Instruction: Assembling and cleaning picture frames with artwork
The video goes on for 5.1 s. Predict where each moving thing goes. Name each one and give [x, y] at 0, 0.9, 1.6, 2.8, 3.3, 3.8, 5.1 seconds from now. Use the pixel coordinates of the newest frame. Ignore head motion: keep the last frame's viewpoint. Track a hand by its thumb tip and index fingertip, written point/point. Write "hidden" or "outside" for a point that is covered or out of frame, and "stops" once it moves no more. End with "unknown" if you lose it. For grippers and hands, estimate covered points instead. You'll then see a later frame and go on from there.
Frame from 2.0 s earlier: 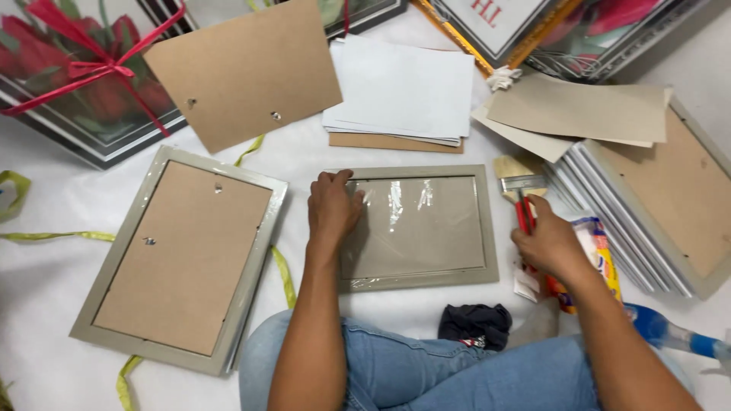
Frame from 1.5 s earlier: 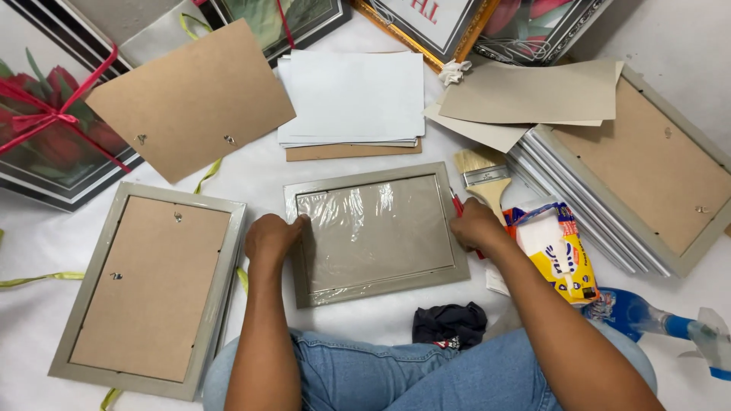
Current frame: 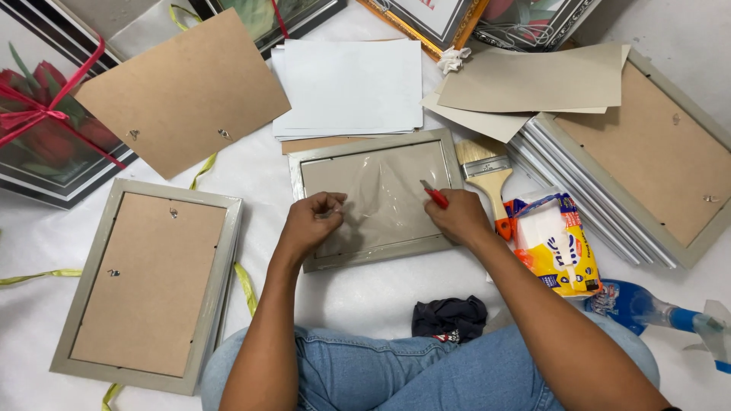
red utility knife: [440, 201] [433, 258] [470, 250] [440, 272] stops
clear plastic wrap: [375, 203] [365, 284] [373, 307] stops
wooden paintbrush with orange tip: [489, 178] [489, 178] [489, 178] [489, 178] [483, 174] [481, 167] [442, 142]
left hand: [340, 218]/[342, 217] [350, 218]/[346, 222] [336, 265]/[318, 274] [309, 263]/[302, 269] [340, 222]/[296, 178] [348, 237]/[306, 180] [358, 246]/[321, 177]
right hand: [432, 207]/[438, 214] [432, 272]/[436, 274] [459, 257]/[460, 259] [462, 205]/[476, 213] [485, 205]/[504, 189] [490, 191]/[502, 194] [453, 190]/[462, 186]

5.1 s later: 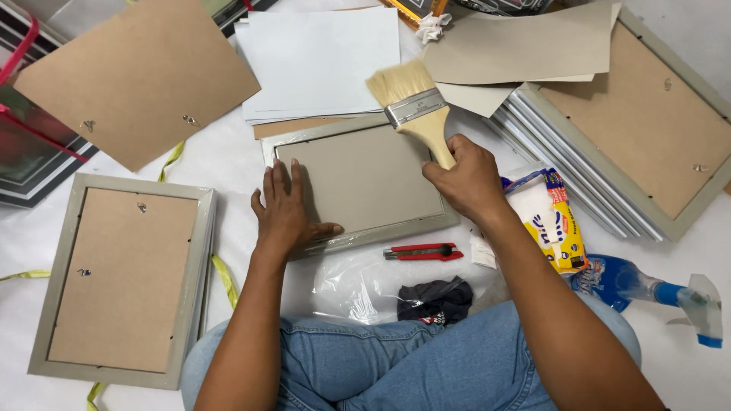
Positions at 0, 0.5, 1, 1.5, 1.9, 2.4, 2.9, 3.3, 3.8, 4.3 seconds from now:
grey picture frame with glass: [359, 183] [352, 183] [346, 187] [346, 187] [346, 187] [356, 184] [361, 184] [362, 187] [352, 185] [342, 187]
wooden paintbrush with orange tip: [420, 118] [397, 136] [402, 133] [402, 132] [409, 104] [442, 101] [642, 29] [687, 22] [358, 160] [413, 182]
beige cardboard sheet: [360, 183] [354, 182] [375, 186] [372, 179] [359, 183] [363, 137] [505, 41] [520, 40] stops
left hand: [337, 231]/[295, 160] [336, 232]/[297, 167] [347, 211]/[314, 162] [335, 228]/[334, 173] [297, 224]/[312, 177] [308, 206]/[298, 151] [305, 184]/[260, 148] [295, 185]/[248, 154] [256, 169]/[218, 164] [245, 157]/[212, 154]
right hand: [432, 169]/[443, 164] [409, 176]/[423, 164] [411, 175]/[424, 171] [409, 174]/[423, 171] [399, 165]/[414, 156] [415, 163]/[428, 154] [576, 112]/[586, 103] [627, 94]/[632, 73] [403, 194]/[379, 153] [404, 194]/[421, 180]

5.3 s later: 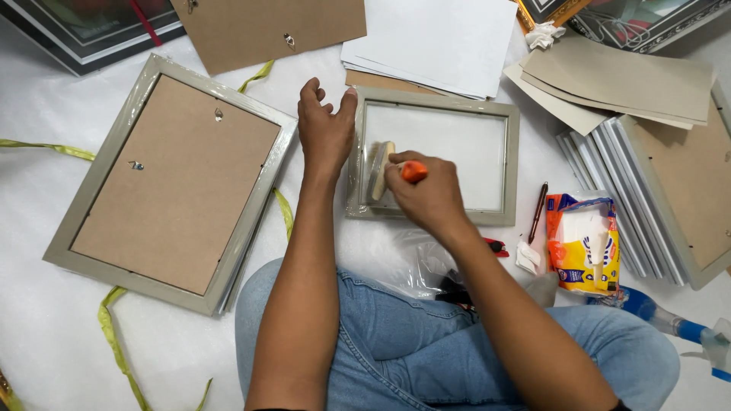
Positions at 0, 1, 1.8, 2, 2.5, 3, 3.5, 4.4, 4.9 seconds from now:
wooden paintbrush with orange tip: [391, 171] [507, 173] [471, 155] [385, 137] [456, 127] [506, 134] [388, 109] [404, 163] [432, 130]
left hand: [351, 92]/[315, 84] [357, 90]/[323, 85] [366, 96]/[334, 90] [362, 110]/[341, 105] [364, 113]/[348, 111] [357, 106]/[344, 107] stops
right hand: [392, 175]/[391, 167] [510, 178]/[514, 173] [467, 161]/[468, 160] [386, 142]/[383, 131] [451, 134]/[455, 128] [504, 136]/[507, 130] [402, 114]/[398, 96] [414, 155]/[403, 154] [445, 129]/[441, 117]

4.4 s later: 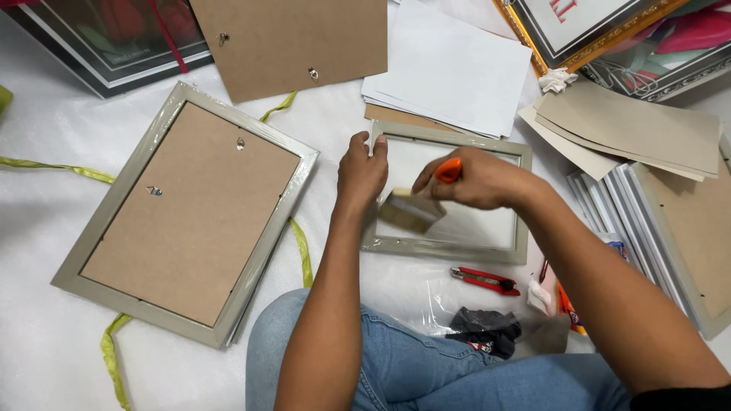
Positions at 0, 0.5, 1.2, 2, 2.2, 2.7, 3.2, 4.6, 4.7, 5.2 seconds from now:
grey picture frame with glass: [447, 192] [447, 192] [431, 202] stops
wooden paintbrush with orange tip: [423, 200] [449, 165] [460, 209] [454, 176] [463, 202] [485, 210] [540, 195] [468, 156] [452, 117] [424, 140]
left hand: [381, 138]/[364, 138] [382, 139]/[365, 138] [424, 225]/[432, 216] [408, 199]/[404, 188] [418, 220]/[416, 209] [434, 230]/[430, 218] [481, 213]/[467, 206] [416, 169]/[398, 167] [396, 126]/[382, 125] [372, 149]/[363, 142]
right hand: [433, 193]/[422, 190] [465, 169]/[460, 156] [472, 220]/[479, 199] [466, 250]/[455, 247] [486, 237]/[475, 251] [506, 232]/[489, 243] [503, 237]/[481, 238] [489, 236]/[473, 221] [493, 233]/[478, 218] [487, 234]/[473, 218]

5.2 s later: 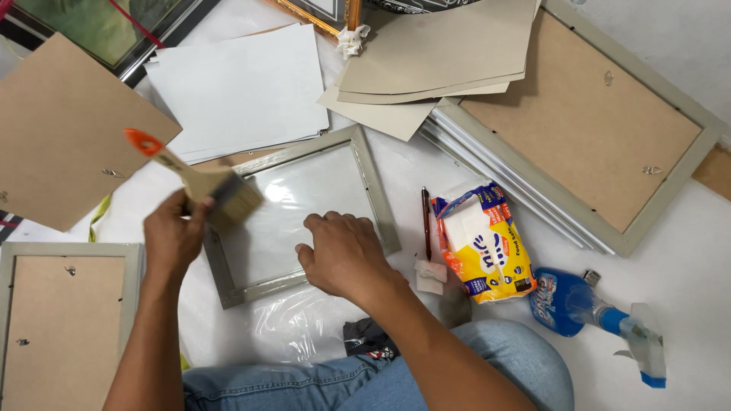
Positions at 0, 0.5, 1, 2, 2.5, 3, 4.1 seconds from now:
wooden paintbrush with orange tip: [208, 186] [133, 243] [173, 264] [187, 290] [192, 325] stops
left hand: [207, 203]/[199, 199] [108, 258]/[111, 243] [150, 263]/[160, 258] [189, 255]/[159, 252] [198, 235]/[183, 226] [237, 214]/[238, 204] [335, 131]/[311, 121]
right hand: [308, 247]/[311, 226] [320, 248]/[326, 230] [322, 256]/[326, 232] [325, 257]/[331, 230] [321, 260]/[329, 232] stops

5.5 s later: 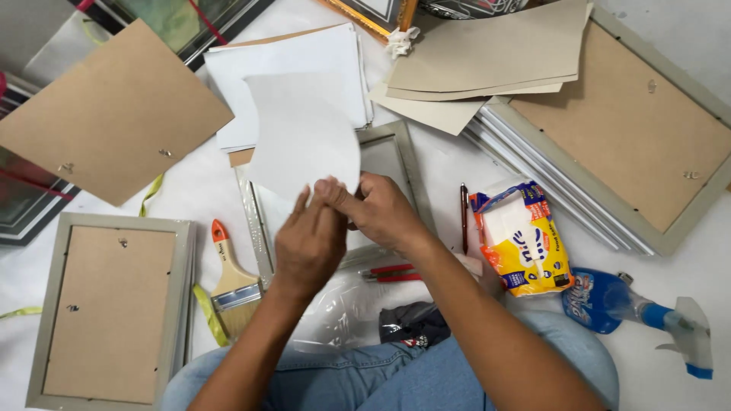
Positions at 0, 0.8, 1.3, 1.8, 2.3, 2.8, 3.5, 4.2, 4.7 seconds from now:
white paper sheet: [302, 139] [338, 204] [332, 208] [332, 210] [337, 217] [330, 210] stops
left hand: [341, 199]/[336, 207] [267, 238]/[225, 210] [266, 232]/[243, 229] [268, 241]/[243, 232] [272, 256]/[245, 233] [277, 258]/[244, 234] [276, 262]/[244, 233] [266, 237]/[242, 234] [310, 255]/[272, 198]
right hand: [321, 184]/[329, 207] [400, 201]/[419, 187] [392, 203]/[420, 172] [395, 211]/[421, 173] [400, 229]/[421, 171] [397, 224]/[417, 170] [397, 235]/[418, 172] [390, 195]/[420, 163] [342, 237]/[367, 187]

